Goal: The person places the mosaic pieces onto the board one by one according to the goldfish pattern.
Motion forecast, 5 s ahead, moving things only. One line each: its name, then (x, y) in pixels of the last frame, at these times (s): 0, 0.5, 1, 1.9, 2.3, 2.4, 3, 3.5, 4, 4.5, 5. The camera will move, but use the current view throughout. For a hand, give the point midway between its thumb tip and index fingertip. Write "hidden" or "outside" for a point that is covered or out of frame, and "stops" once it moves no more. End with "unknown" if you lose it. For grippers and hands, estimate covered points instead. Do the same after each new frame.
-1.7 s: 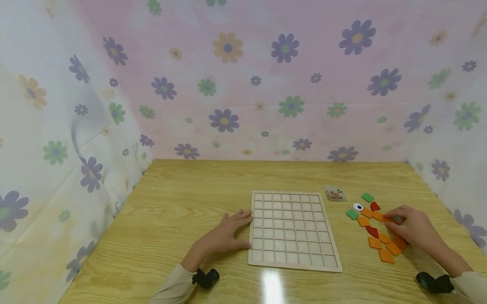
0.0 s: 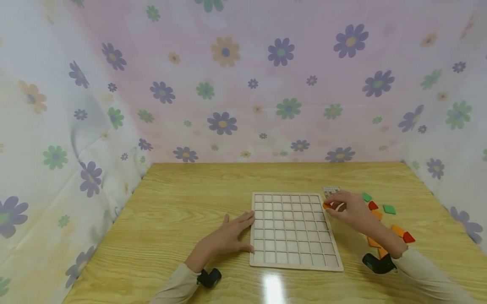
orange hexagon tile: (327, 205) (304, 208) (283, 210) (260, 213) stops
right hand: (330, 208) (306, 212) (285, 213) (262, 217) (261, 216) (261, 217) (269, 216) (281, 220) (304, 224) (326, 223) (349, 224)

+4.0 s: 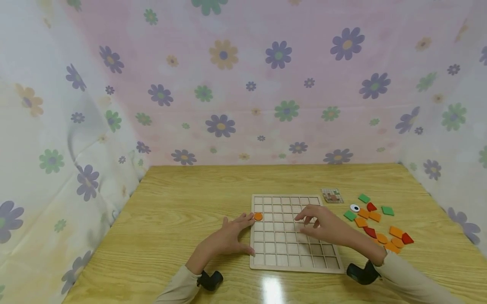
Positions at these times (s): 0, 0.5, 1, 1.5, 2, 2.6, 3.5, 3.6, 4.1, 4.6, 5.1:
orange hexagon tile: (396, 242) hidden hidden hidden hidden (398, 242) (398, 243) (397, 241) (376, 236) (346, 231) (323, 233)
right hand: (303, 226) (324, 225) (347, 225) (370, 229) (388, 236) (404, 246) (402, 246) (402, 245) (380, 239) (351, 234) (326, 237)

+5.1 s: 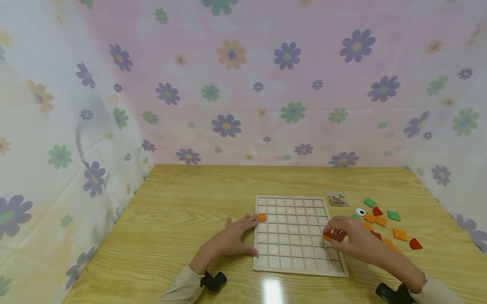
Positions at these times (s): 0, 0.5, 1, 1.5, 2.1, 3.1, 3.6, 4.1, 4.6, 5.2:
orange hexagon tile: (328, 236) (308, 239) (293, 241) (277, 240) (264, 237) stops
right hand: (331, 240) (312, 242) (295, 244) (280, 242) (267, 241) (268, 244) (286, 243) (319, 240) (343, 240) (370, 242)

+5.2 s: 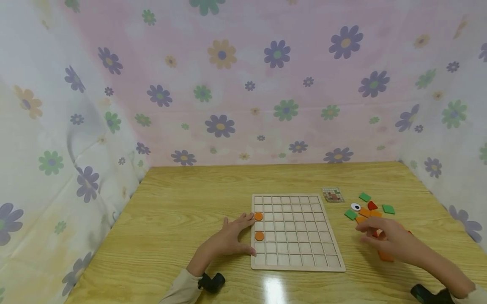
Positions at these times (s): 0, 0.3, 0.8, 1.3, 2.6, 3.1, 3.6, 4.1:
orange hexagon tile: (382, 237) (382, 237) (382, 237) (383, 236) (350, 234) (324, 240) (303, 247) (289, 250)
right hand: (364, 236) (373, 236) (385, 238) (386, 239) (354, 235) (325, 244) (304, 250) (290, 254)

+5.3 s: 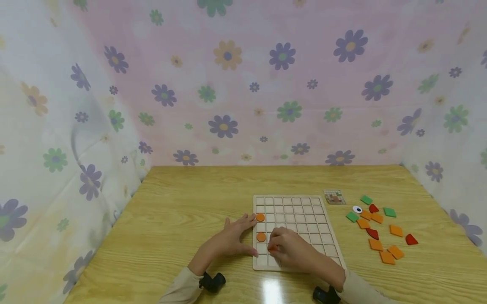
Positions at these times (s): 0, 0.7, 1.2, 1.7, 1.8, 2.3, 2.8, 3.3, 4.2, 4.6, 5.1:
red fan-shaped tile: (412, 240) (412, 240) (412, 240) (412, 240) (412, 240) (412, 240) (412, 240) (415, 238) (412, 242) (408, 244) (402, 245)
right hand: (273, 254) (294, 251) (316, 242) (335, 241) (339, 241) (368, 242) (396, 244) (418, 245) (414, 244) (413, 249) (404, 250)

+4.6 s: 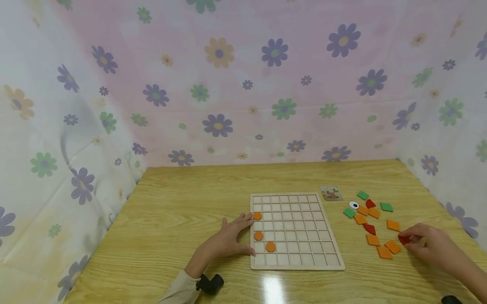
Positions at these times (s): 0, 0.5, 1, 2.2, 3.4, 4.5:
red fan-shaped tile: (404, 240) (398, 240) (397, 241) (344, 235) (298, 227) (277, 216)
right hand: (409, 244) (401, 245) (402, 247) (348, 239) (303, 230) (279, 220)

